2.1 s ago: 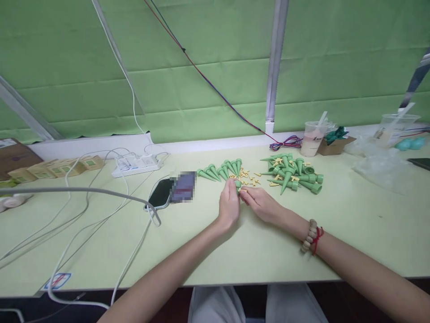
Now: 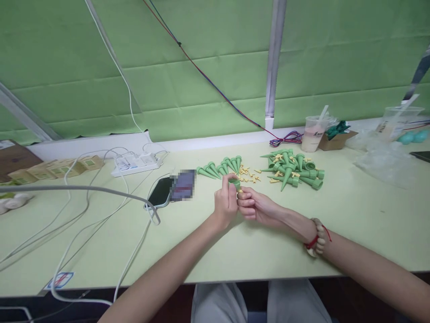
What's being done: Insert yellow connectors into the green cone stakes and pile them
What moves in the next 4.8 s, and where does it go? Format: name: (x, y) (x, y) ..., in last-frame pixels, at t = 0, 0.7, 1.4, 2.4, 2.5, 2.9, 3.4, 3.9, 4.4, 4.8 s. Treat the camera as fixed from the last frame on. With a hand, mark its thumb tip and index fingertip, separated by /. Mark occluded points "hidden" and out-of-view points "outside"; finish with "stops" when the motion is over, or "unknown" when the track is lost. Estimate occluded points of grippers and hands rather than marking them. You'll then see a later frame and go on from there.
yellow cross-shaped connector: (240, 191) (240, 191) (237, 186) (233, 184) (233, 185) (234, 185) (236, 185) (234, 184) (239, 189) (236, 185)
small yellow pin: hidden hidden (252, 176) (244, 181) (242, 181) (241, 181) (241, 185) (239, 184) (242, 189) (239, 186)
left hand: (232, 183)/(238, 181) (233, 179)/(241, 180) (230, 174)/(232, 185) (225, 172)/(233, 181) (225, 173)/(234, 182) (226, 174)/(234, 180) (229, 174)/(235, 178) (228, 173)/(233, 177) (236, 180)/(239, 181) (231, 174)/(236, 178)
right hand: (237, 185)/(248, 198) (240, 185)/(247, 203) (259, 178)/(252, 182) (246, 180)/(245, 182) (243, 184)/(242, 181) (242, 185)/(242, 180) (242, 183)/(242, 191) (241, 187)/(240, 185) (241, 186)/(242, 195) (240, 185)/(239, 187)

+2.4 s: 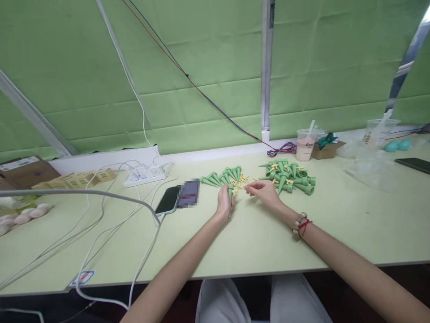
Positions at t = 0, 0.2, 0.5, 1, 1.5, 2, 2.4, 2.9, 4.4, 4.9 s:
left hand: (227, 180)/(235, 189) (227, 181)/(235, 189) (228, 182)/(235, 187) (230, 182)/(236, 185) (229, 180)/(234, 184) (236, 186)/(240, 188) (232, 181)/(237, 185) (229, 179)/(235, 185) (234, 184)/(239, 186) (231, 187)/(236, 187)
right hand: (245, 186)/(245, 189) (243, 190)/(242, 187) (242, 191)/(242, 187) (241, 189)/(242, 196) (240, 193)/(240, 191) (240, 191)/(243, 200) (240, 191)/(239, 193) (239, 195)/(240, 193) (241, 187)/(243, 203) (239, 196)/(239, 196)

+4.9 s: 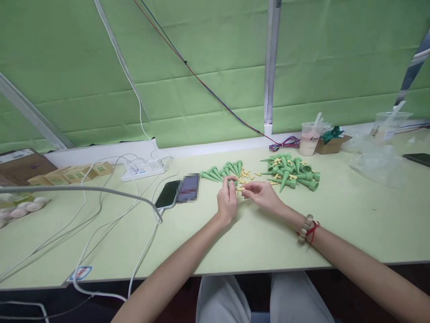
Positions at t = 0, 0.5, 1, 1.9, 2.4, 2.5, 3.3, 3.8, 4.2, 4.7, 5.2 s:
green cone stake: (236, 186) (235, 185) (235, 185) (236, 185) (235, 186) (235, 186) (233, 186) (238, 187) (246, 182) (298, 163) hidden
left hand: (231, 182)/(237, 182) (231, 178)/(237, 180) (231, 177)/(237, 180) (234, 180)/(238, 182) (232, 178)/(238, 180) (232, 177)/(238, 180) (233, 181)/(238, 181) (236, 183)/(239, 181) (241, 182)/(238, 174) (227, 186)/(223, 179) (230, 186)/(230, 183)
right hand: (240, 191)/(240, 192) (242, 183)/(240, 191) (240, 188)/(238, 186) (241, 190)/(242, 195) (240, 189)/(240, 189) (241, 190)/(239, 189) (241, 187)/(241, 194) (241, 186)/(245, 200) (248, 176)/(247, 176) (295, 161)/(299, 156) (274, 169)/(269, 168)

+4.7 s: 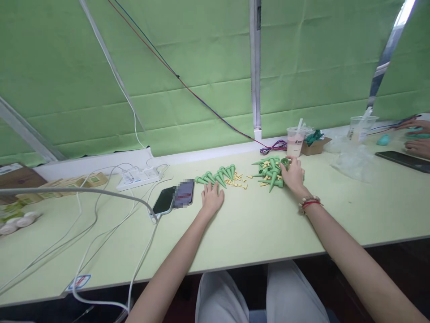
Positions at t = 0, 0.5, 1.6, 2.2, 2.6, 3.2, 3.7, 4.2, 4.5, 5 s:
green cone stake: hidden hidden (232, 188) (238, 188) (223, 194) (216, 187) (225, 190) (239, 197) (250, 204) (246, 198)
left hand: (221, 190)/(218, 183) (224, 190)/(224, 186) (230, 196)/(226, 185) (219, 181)/(220, 187) (207, 183)/(213, 189) (213, 184)/(216, 191) (219, 184)/(220, 189) (233, 190)/(236, 195) (247, 192)/(246, 202) (241, 186)/(244, 194)
right hand: (282, 163)/(286, 158) (264, 171)/(260, 170) (236, 191)/(232, 187) (243, 189)/(240, 187) (228, 196)/(225, 197) (238, 180)/(237, 171) (241, 180)/(237, 179) stops

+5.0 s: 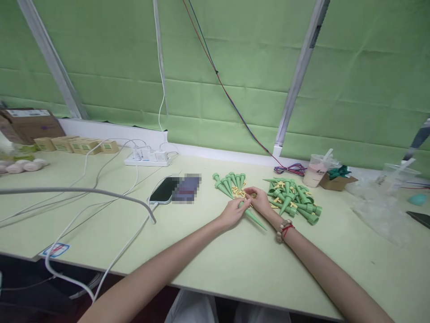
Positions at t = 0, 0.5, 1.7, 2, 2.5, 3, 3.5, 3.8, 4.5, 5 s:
green cone stake: (252, 215) (251, 208) (247, 214) (250, 215) (244, 214) (244, 214) (250, 219) (243, 215) (239, 217) (240, 220)
yellow cross-shaped connector: (245, 194) (259, 194) (256, 204) (256, 203) (257, 203) (253, 207) (258, 213) (253, 206) (250, 212) (248, 219)
left hand: (250, 200)/(250, 210) (250, 194)/(247, 204) (251, 193)/(249, 199) (250, 192)/(250, 201) (247, 189)/(253, 202) (248, 193)/(250, 200) (256, 199)/(257, 206) (242, 191)/(249, 197) (242, 195)/(246, 205) (243, 199)/(246, 208)
right hand: (246, 194)/(243, 191) (260, 194)/(259, 186) (260, 202)/(260, 207) (258, 204)/(257, 206) (259, 202)/(257, 201) (254, 208)/(257, 211) (258, 205)/(255, 214) (257, 205)/(256, 209) (252, 214)/(252, 216) (249, 221)/(252, 230)

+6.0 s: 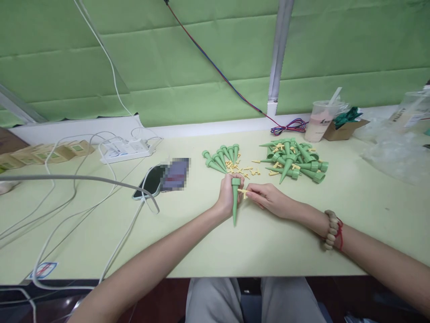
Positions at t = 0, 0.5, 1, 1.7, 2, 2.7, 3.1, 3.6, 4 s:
green cone stake: (235, 199) (235, 199) (237, 196) (236, 201) (237, 207) (240, 190) (229, 190) (222, 182) (230, 186)
yellow cross-shaped connector: (244, 193) (244, 193) (245, 193) (243, 187) (242, 194) (250, 198) (236, 179) (228, 175) (235, 178)
left hand: (235, 172)/(241, 184) (235, 175)/(241, 185) (237, 179)/(243, 188) (236, 176)/(240, 183) (238, 181)/(241, 188) (246, 181)/(249, 191) (227, 167)/(231, 176) (216, 163)/(222, 172) (224, 167)/(231, 175)
right hand: (246, 193)/(252, 204) (245, 192)/(256, 203) (245, 192)/(257, 202) (243, 190)/(245, 194) (243, 192)/(249, 204) (244, 191)/(256, 205) (246, 178)/(248, 191) (248, 174)/(251, 190) (250, 174)/(251, 183)

